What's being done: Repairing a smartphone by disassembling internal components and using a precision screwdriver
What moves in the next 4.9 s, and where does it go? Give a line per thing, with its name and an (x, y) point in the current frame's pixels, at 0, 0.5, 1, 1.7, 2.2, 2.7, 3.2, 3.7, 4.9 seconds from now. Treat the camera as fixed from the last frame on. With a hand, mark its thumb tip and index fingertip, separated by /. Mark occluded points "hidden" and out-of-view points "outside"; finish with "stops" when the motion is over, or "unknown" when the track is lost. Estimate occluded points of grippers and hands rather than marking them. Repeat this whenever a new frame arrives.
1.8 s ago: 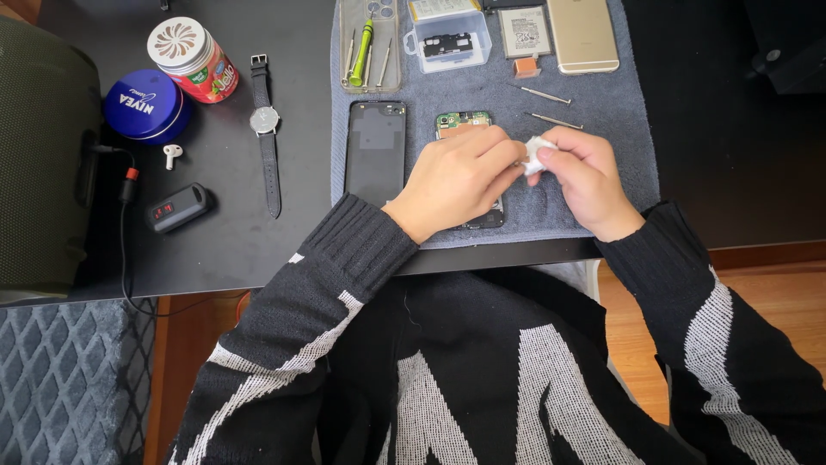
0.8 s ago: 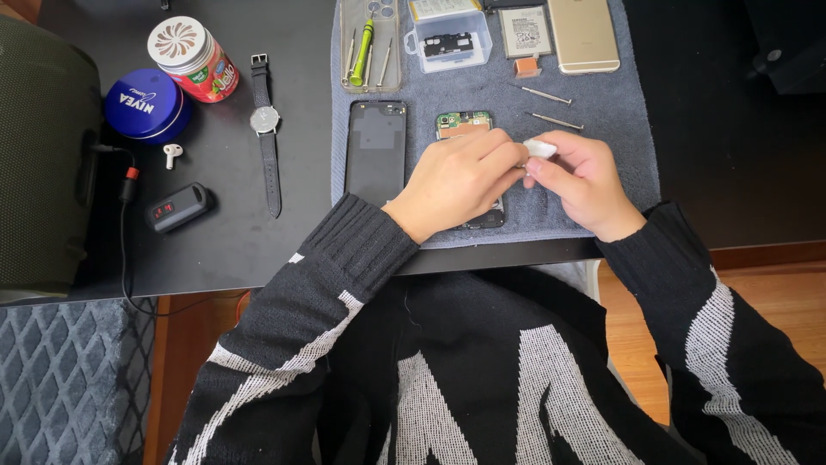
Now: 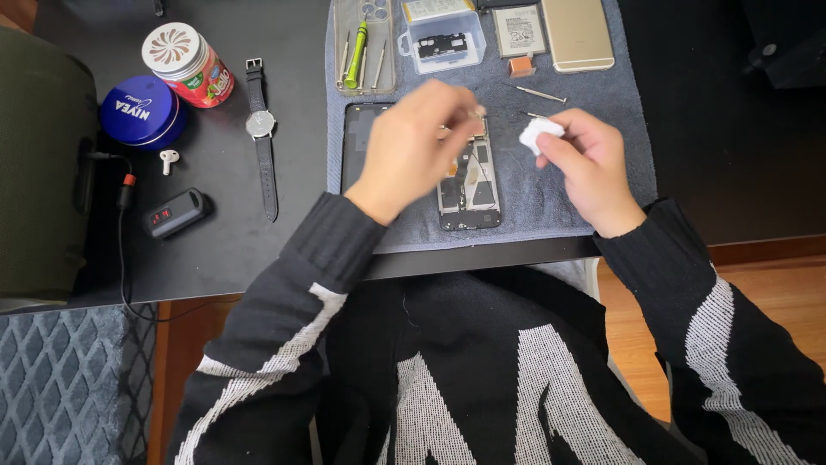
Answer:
small white cleaning wipe: (539, 134) (511, 156) (510, 162) (538, 129) (537, 129) (536, 130) (537, 130) (535, 130) (546, 131)
left hand: (472, 120)/(473, 112) (440, 119)/(442, 122) (442, 109)/(447, 118) (448, 115)/(445, 124) (431, 116)/(452, 117) (440, 123)/(452, 133) (441, 125)/(450, 134) (441, 126)/(450, 136) (434, 98)/(445, 97)
right hand: (541, 139)/(534, 143) (536, 153)/(530, 133) (514, 177)/(500, 157) (547, 133)/(548, 139) (547, 134)/(547, 140) (546, 133)/(547, 140) (546, 134)/(546, 139) (546, 135)/(546, 141) (551, 139)/(547, 128)

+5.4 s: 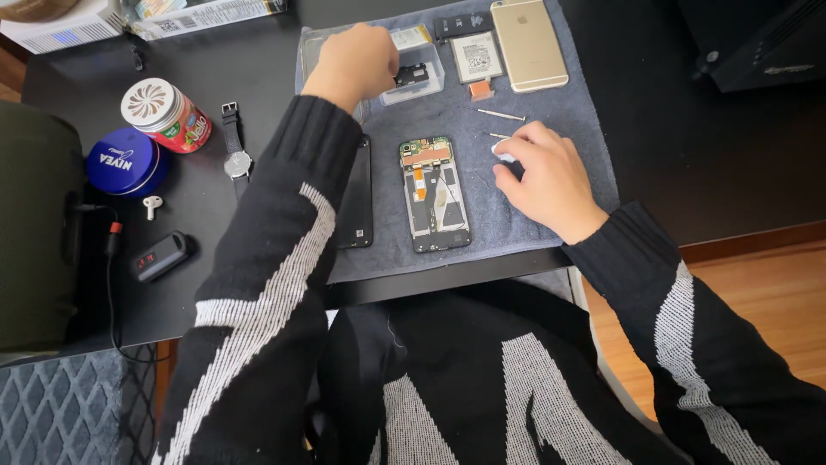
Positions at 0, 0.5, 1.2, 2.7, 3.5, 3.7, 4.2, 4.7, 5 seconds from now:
small white cleaning wipe: (503, 152) (531, 116) (521, 109) (517, 115) stops
black motherboard cover plate: (410, 75) (409, 76) (391, 59) (414, 135) (416, 139) (416, 139) (444, 131) stops
left hand: (377, 78)/(392, 79) (385, 92)/(389, 77) (379, 70)/(383, 73) (387, 128)/(392, 131) (378, 148)/(388, 143) (386, 153)/(392, 145) (365, 118)/(365, 129) (335, 104)/(347, 104) (352, 101)/(359, 102)
right hand: (501, 167)/(497, 155) (533, 125)/(526, 118) (537, 97)/(531, 88) (446, 136)/(442, 145) (446, 135)/(445, 142) stops

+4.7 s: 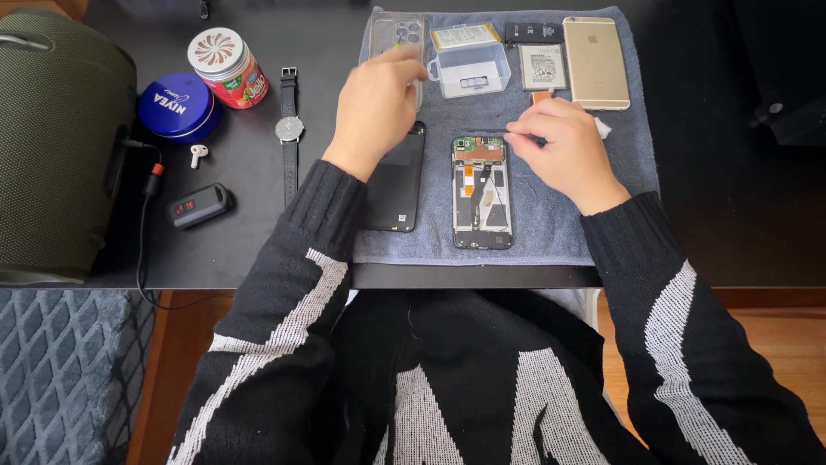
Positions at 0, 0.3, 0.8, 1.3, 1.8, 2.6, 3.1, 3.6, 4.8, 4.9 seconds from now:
black motherboard cover plate: (506, 133) (505, 135) (480, 143) (475, 148) (505, 142) (476, 150) stops
left hand: (403, 87)/(413, 88) (424, 85)/(430, 88) (466, 154)/(468, 145) (448, 156)/(462, 141) (414, 101)/(436, 101) (456, 162)/(459, 151) (456, 165)/(458, 148) (459, 166)/(462, 145) (416, 98)/(430, 94) (410, 97)/(440, 78)
right hand: (511, 133)/(508, 135) (509, 136)/(505, 138) (503, 146)/(502, 150) (500, 160)/(497, 152) (503, 143)/(502, 145) (498, 162)/(497, 157) (499, 165)/(495, 148) stops

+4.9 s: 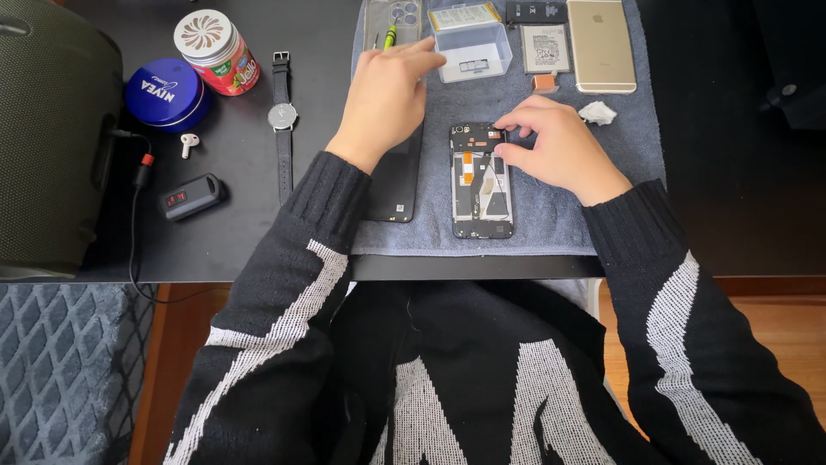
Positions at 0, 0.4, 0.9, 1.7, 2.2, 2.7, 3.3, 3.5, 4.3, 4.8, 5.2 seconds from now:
silver precision screwdriver: hidden hidden hidden hidden hidden hidden hidden (564, 139) (559, 138) (609, 129) (603, 139)
left hand: (409, 84)/(439, 63) (427, 71)/(430, 78) (433, 89)/(442, 92) (463, 144)/(465, 115) (462, 117)/(458, 130) (440, 102)/(454, 100) (474, 150)/(478, 129) (474, 150)/(477, 132) (470, 149)/(476, 131) stops
right hand: (498, 153)/(494, 133) (499, 153)/(494, 133) (499, 152)/(492, 132) (498, 153)/(496, 139) (499, 153)/(496, 140) (497, 153)/(496, 140) (516, 123)/(515, 128) (565, 83)/(556, 91) (562, 147)/(565, 148) (603, 131)/(604, 135) (604, 140)/(594, 145)

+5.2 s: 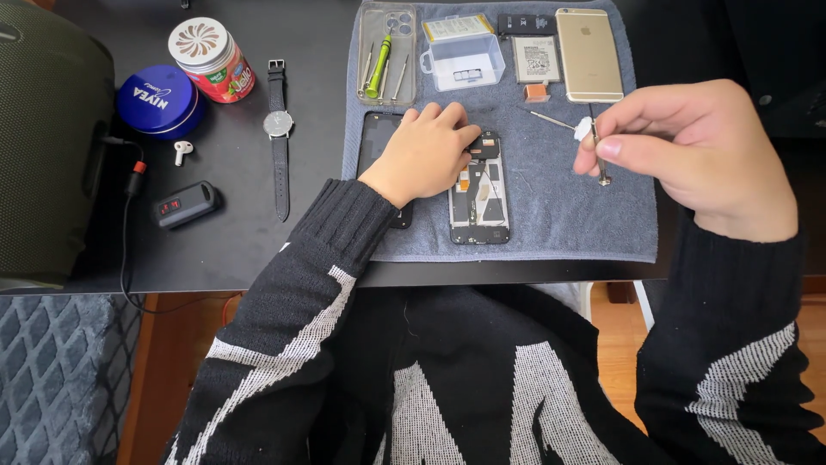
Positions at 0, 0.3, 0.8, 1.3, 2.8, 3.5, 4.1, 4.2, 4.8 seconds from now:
silver precision screwdriver: (598, 145) (563, 117) (537, 129) stops
silver precision screwdriver: (552, 120) (547, 117) (541, 114) hidden (524, 97) (509, 120) stops
left hand: (466, 153)/(465, 141) (467, 154)/(466, 141) (463, 156)/(472, 137) (466, 152)/(466, 144) (468, 151)/(468, 136) (466, 130)/(466, 129) stops
right hand: (598, 146)/(588, 151) (554, 126)/(548, 130) (555, 122)/(556, 117) (537, 57)/(534, 62) (548, 95)/(529, 93) (529, 116)/(514, 118) stops

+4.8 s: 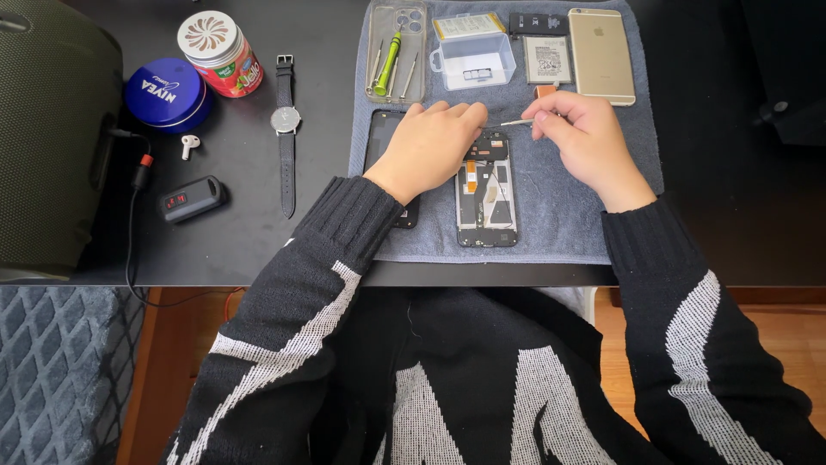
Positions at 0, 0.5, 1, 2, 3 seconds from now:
left hand: (474, 127)/(474, 131) (475, 128)/(473, 131) (478, 136)/(468, 130) (485, 154)/(484, 147) (484, 155)/(483, 147)
right hand: (541, 119)/(525, 120) (541, 117)/(524, 118) (535, 117)/(526, 112) (543, 96)/(539, 102) (531, 97)/(526, 103)

